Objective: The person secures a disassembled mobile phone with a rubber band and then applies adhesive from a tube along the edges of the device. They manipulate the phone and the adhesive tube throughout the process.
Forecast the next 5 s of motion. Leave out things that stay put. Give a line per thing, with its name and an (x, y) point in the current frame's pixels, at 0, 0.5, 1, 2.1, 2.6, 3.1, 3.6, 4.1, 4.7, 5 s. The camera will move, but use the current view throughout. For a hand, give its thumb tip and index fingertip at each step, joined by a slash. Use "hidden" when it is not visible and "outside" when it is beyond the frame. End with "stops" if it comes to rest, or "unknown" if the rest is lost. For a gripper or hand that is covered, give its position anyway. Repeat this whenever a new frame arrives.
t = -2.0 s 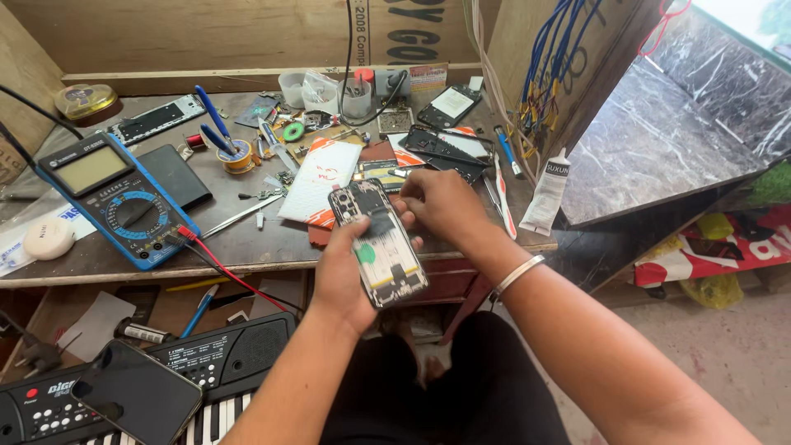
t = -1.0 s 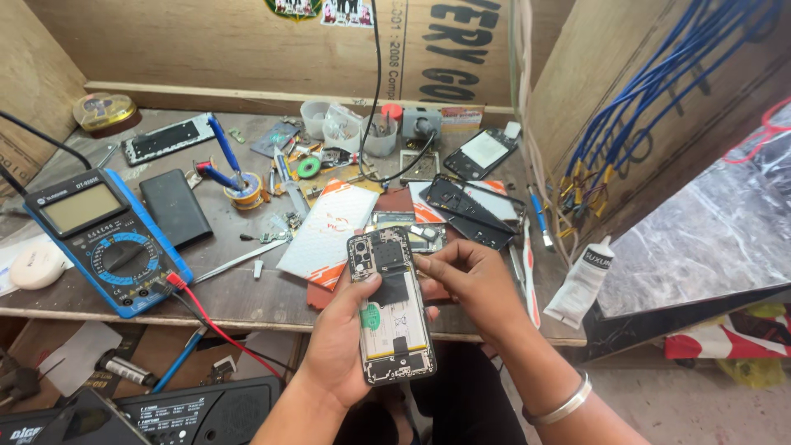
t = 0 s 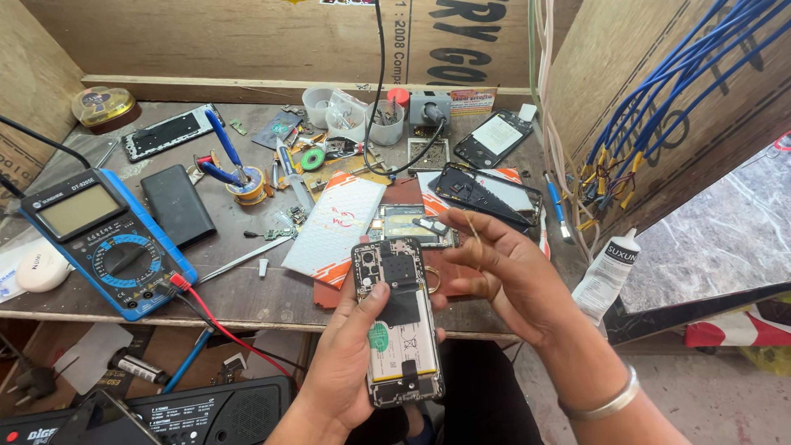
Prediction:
disassembled phone with black printed screen: (397, 323) (409, 321) (396, 302) (411, 305) (415, 351) (385, 331) (393, 328) (395, 332) (390, 336) (386, 349)
yellow rubber band: (471, 235) (422, 293) (411, 298) (397, 300) (398, 353) (369, 334) (378, 335) (380, 338) (371, 343) (368, 351)
yellow rubber band: (431, 279) hidden hidden hidden hidden (427, 278) (429, 276) (424, 268) (419, 267) (442, 265)
left hand: (382, 286)/(395, 252) (396, 288)/(413, 273) (375, 273)/(387, 256) (332, 288)/(385, 284) (405, 277)/(408, 283) (369, 266)/(381, 258) (375, 264)/(384, 254) (378, 266)/(386, 262) (374, 268)/(390, 271) (374, 276)/(392, 281)
right hand: (465, 246)/(446, 217) (425, 332)/(405, 269) (427, 330)/(441, 266) (459, 247)/(461, 210) (422, 269)/(416, 229) (433, 278)/(438, 269) (438, 258)/(446, 258) (428, 261)/(437, 258) (439, 249)/(435, 262) (523, 234)/(522, 235)

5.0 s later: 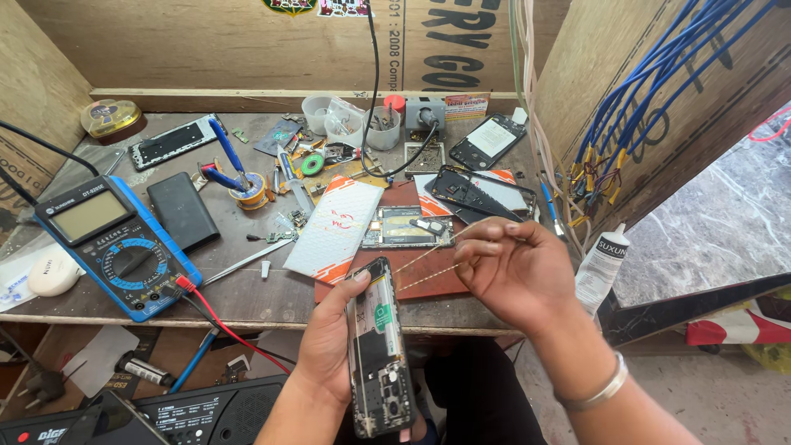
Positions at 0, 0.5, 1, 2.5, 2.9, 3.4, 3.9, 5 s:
disassembled phone with black printed screen: (378, 347) (402, 352) (394, 323) (409, 353) (383, 302) (377, 281) (394, 272) (402, 271)
yellow rubber band: (360, 350) (390, 365) hidden (393, 349) (365, 290) (356, 273) (378, 270) (391, 278)
yellow rubber band: (433, 263) (444, 255) hidden (420, 360) (399, 296) (391, 273) (406, 261) (409, 259)
left hand: (365, 275)/(383, 280) (398, 289)/(394, 286) (380, 267)/(379, 266) (366, 323)/(426, 319) (382, 300)/(390, 278) (381, 284)/(381, 266) (385, 277)/(396, 262) (370, 273)/(399, 268)
right hand: (510, 230)/(509, 231) (434, 293)/(420, 230) (422, 389)/(411, 318) (450, 306)/(451, 316) (439, 262)/(438, 234) (427, 331)/(422, 308) (450, 306)/(434, 292) (453, 295)/(429, 290)

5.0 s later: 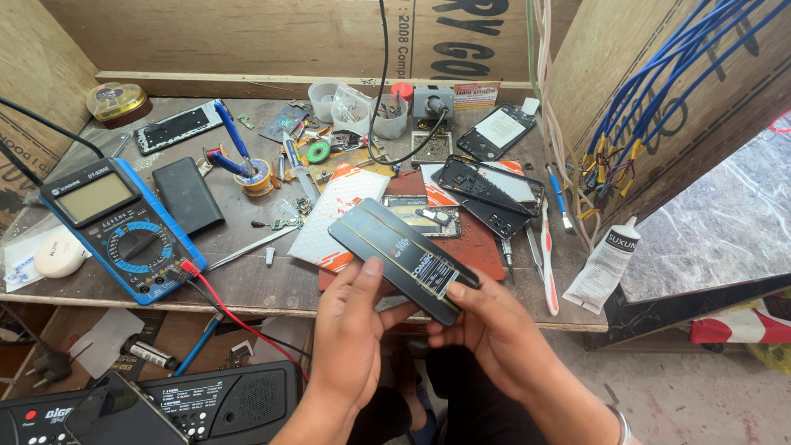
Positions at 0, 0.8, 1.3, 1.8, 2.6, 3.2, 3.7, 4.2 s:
disassembled phone with black printed screen: (404, 261) (424, 332) (383, 326) (387, 331) (391, 354) (415, 362) (420, 381) (422, 389)
yellow rubber band: (393, 267) (442, 338) (395, 326) (399, 331) (406, 358) hidden hidden hidden
yellow rubber band: (412, 248) (407, 322) (364, 322) (367, 326) (372, 348) hidden hidden hidden
yellow rubber band: hidden hidden hidden (432, 302) (404, 325) (454, 351) (440, 360) (456, 358)
left hand: (371, 262)/(401, 257) (348, 266)/(456, 302) (355, 273)/(420, 285) (357, 274)/(421, 289) (381, 314)/(430, 314) (407, 388)/(428, 354) (416, 388)/(435, 375) (429, 385)/(446, 368)
right hand: (455, 286)/(431, 281) (455, 273)/(439, 283) (446, 261)/(423, 276) (454, 292)/(444, 315) (518, 423)/(453, 359) (502, 320)/(430, 282) (448, 322)/(454, 331) (443, 288)/(450, 336)

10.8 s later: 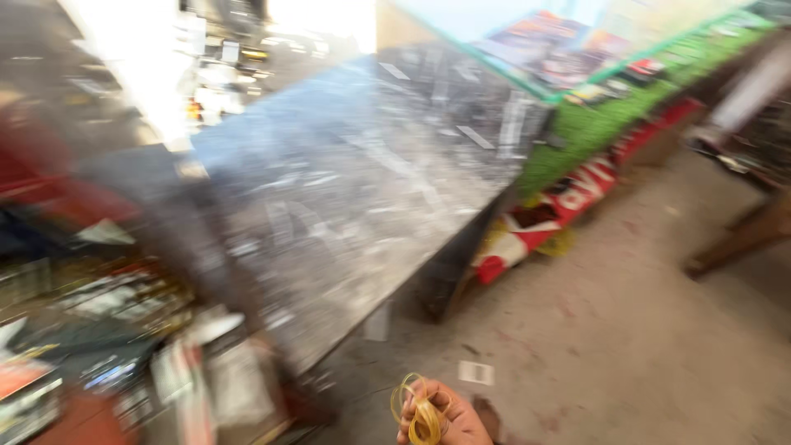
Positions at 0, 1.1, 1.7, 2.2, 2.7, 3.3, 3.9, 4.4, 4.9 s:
bunch of yellow rubber bands: (419, 412) outside outside outside hidden hidden outside stops
left hand: (26, 438)/(90, 380) outside outside outside outside outside outside outside outside
right hand: (415, 407)/(410, 395) outside (1, 423)/(22, 400) outside/(16, 427) outside outside (87, 325)/(8, 380) outside (153, 398)/(68, 426)

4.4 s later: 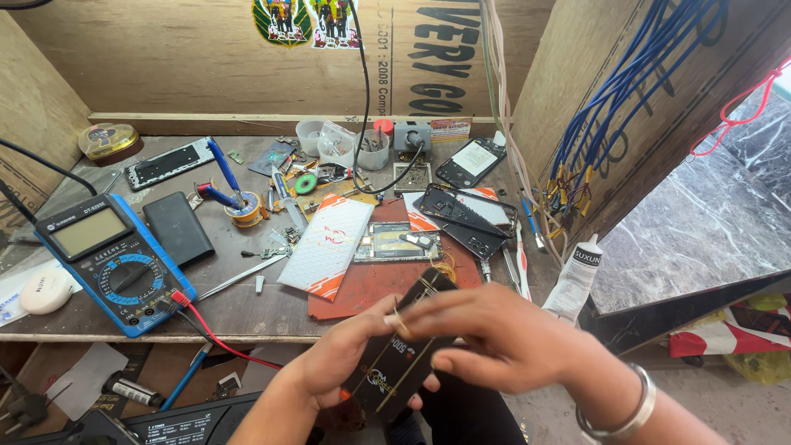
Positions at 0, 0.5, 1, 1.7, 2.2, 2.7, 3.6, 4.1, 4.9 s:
disassembled phone with black printed screen: (402, 346) (430, 320) (420, 345) (407, 336) (396, 340) (397, 335) (408, 339) (408, 343) (433, 384)
yellow rubber band: (413, 363) hidden hidden (423, 339) (413, 342) (412, 336) (425, 341) (425, 345) (446, 391)
yellow rubber band: (383, 349) hidden hidden (389, 332) (379, 337) (380, 333) (390, 336) (390, 339) (419, 375)
yellow rubber band: (431, 286) hidden hidden (423, 277) (408, 280) (404, 275) (419, 277) (422, 281) (470, 334)
yellow rubber band: (399, 324) (473, 328) (420, 327) (415, 309) (401, 316) (399, 313) (412, 316) (413, 323) (444, 367)
left hand: (392, 318)/(429, 305) (398, 344)/(425, 310) (415, 363)/(409, 330) (361, 292)/(428, 298) (361, 298)/(425, 313) (362, 302)/(422, 309) (373, 305)/(431, 308) (375, 308)/(436, 314) (416, 344)/(446, 345)
right hand: (447, 363)/(417, 336) (545, 284)/(488, 274) (462, 379)/(415, 309) (461, 317)/(461, 302) (441, 344)/(442, 327) (442, 333)/(443, 316) (463, 291)/(464, 278) (467, 291)/(469, 286) (418, 273)/(422, 304)

